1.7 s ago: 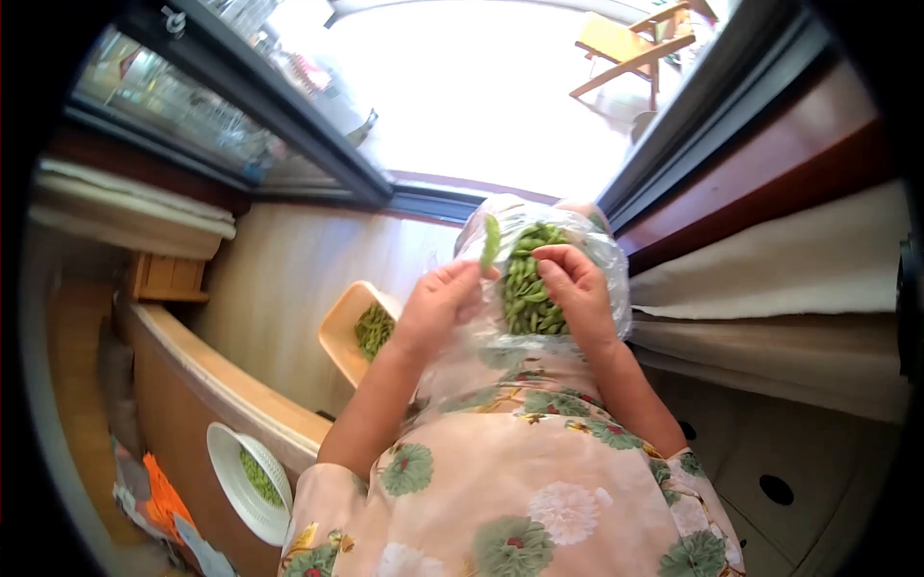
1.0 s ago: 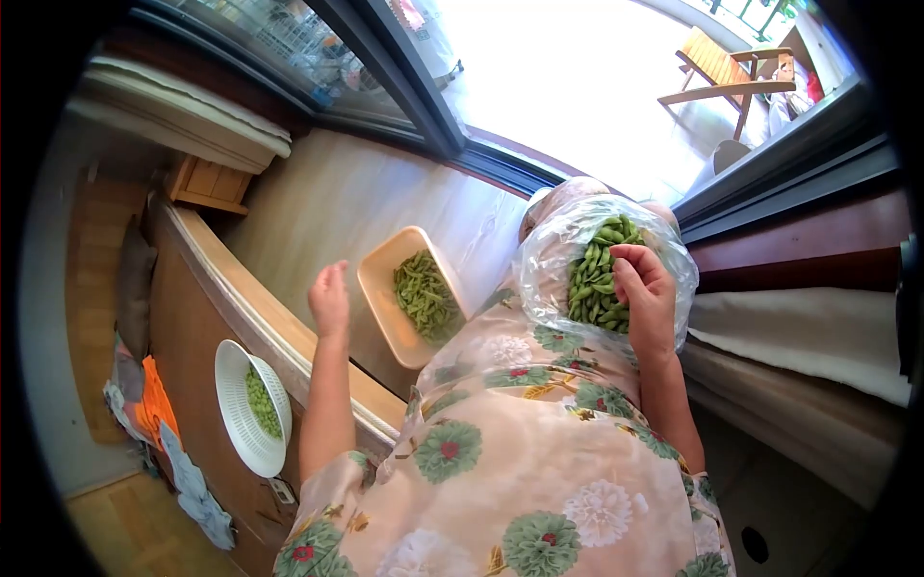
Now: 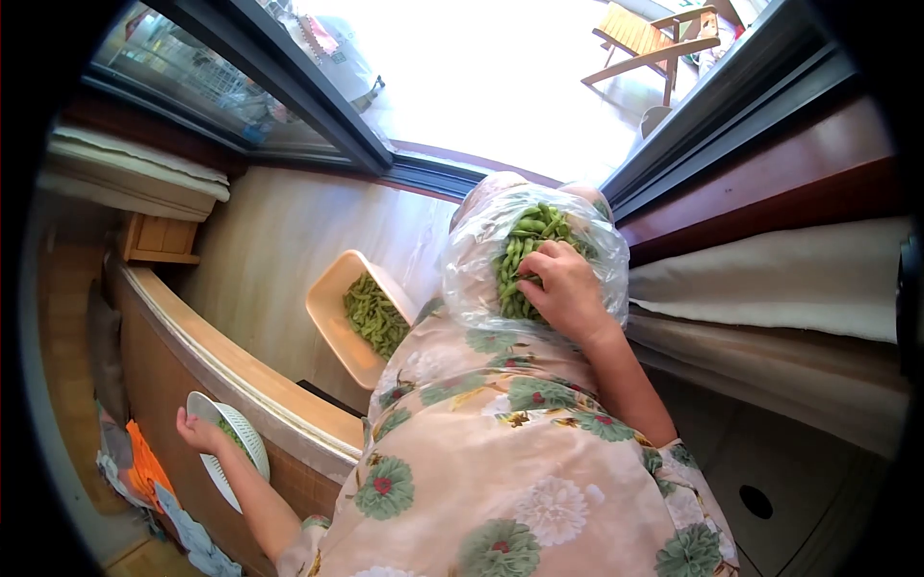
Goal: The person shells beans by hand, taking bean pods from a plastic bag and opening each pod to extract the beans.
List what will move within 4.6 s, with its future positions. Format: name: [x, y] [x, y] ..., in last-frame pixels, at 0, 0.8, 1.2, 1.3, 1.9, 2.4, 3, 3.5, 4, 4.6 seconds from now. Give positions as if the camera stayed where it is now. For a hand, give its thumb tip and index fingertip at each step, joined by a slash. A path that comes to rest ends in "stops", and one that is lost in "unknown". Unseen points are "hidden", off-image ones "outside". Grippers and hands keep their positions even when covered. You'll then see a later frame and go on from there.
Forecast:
left hand: [188, 422]/[182, 409] [200, 337]/[197, 323] [513, 273]/[525, 250] [538, 271]/[552, 246] [520, 265]/[531, 276] [525, 269]/[533, 279] [522, 273]/[527, 259] [522, 276]/[530, 260] [528, 277]/[532, 266] [514, 260]/[526, 270]
right hand: [526, 281]/[529, 273] [549, 248]/[544, 238] [567, 243]/[565, 239] [568, 244]/[566, 239] [542, 257]/[538, 248] [544, 262]/[538, 259] [540, 266]/[536, 269] stops

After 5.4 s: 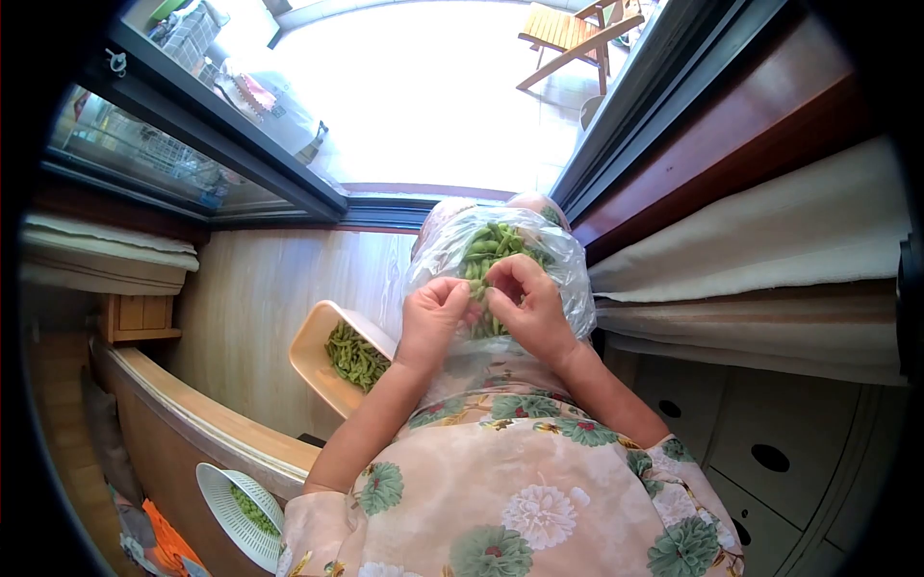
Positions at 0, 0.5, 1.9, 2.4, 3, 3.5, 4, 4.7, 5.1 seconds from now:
left hand: [467, 284]/[474, 290] [471, 287]/[477, 291] [329, 325]/[341, 316] [433, 326]/[451, 323] [177, 483]/[192, 478] [221, 497]/[223, 497] [326, 310]/[332, 296] [482, 294]/[490, 286] [484, 294]/[482, 285]
right hand: [494, 289]/[495, 286] [490, 291]/[491, 280] [473, 297]/[468, 288] [459, 327]/[453, 321] [493, 276]/[490, 270] [474, 315]/[480, 316] [496, 271]/[498, 274] [498, 280]/[492, 274] [497, 287]/[494, 283]

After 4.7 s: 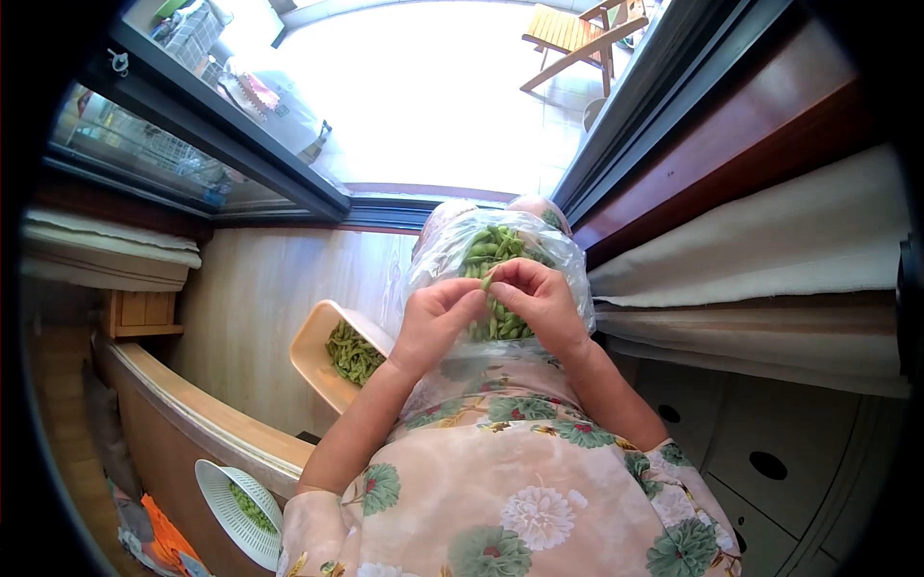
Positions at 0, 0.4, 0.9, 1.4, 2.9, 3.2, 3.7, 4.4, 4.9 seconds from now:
left hand: [480, 298]/[488, 289] [481, 298]/[479, 289] [478, 300]/[478, 289] [485, 300]/[484, 291] [473, 289]/[487, 301] [475, 291]/[487, 308] [480, 292]/[489, 298] [479, 293]/[480, 287] [486, 300]/[495, 295]

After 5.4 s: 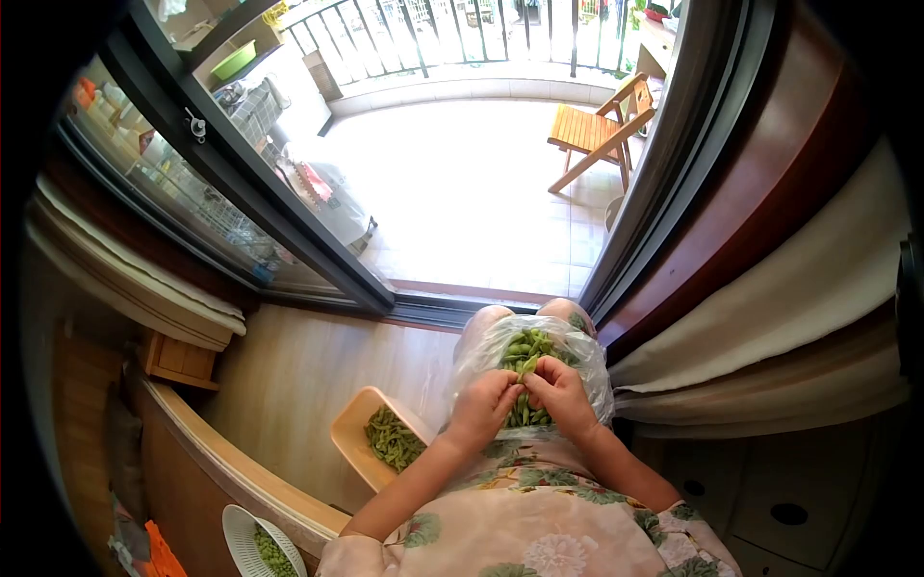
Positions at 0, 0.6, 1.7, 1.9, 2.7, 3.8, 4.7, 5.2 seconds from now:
left hand: [520, 389]/[517, 382] [522, 389]/[518, 385] [514, 380]/[515, 394] [512, 378]/[513, 396] [512, 384]/[517, 400] [498, 395]/[514, 393] [260, 442]/[263, 427] [242, 541]/[245, 540]
right hand: [526, 374]/[526, 378] [528, 374]/[530, 381] [521, 382]/[519, 376] [519, 384]/[518, 377] [520, 390]/[519, 387] [528, 374]/[525, 372] [517, 375]/[513, 373] [508, 379]/[502, 378]

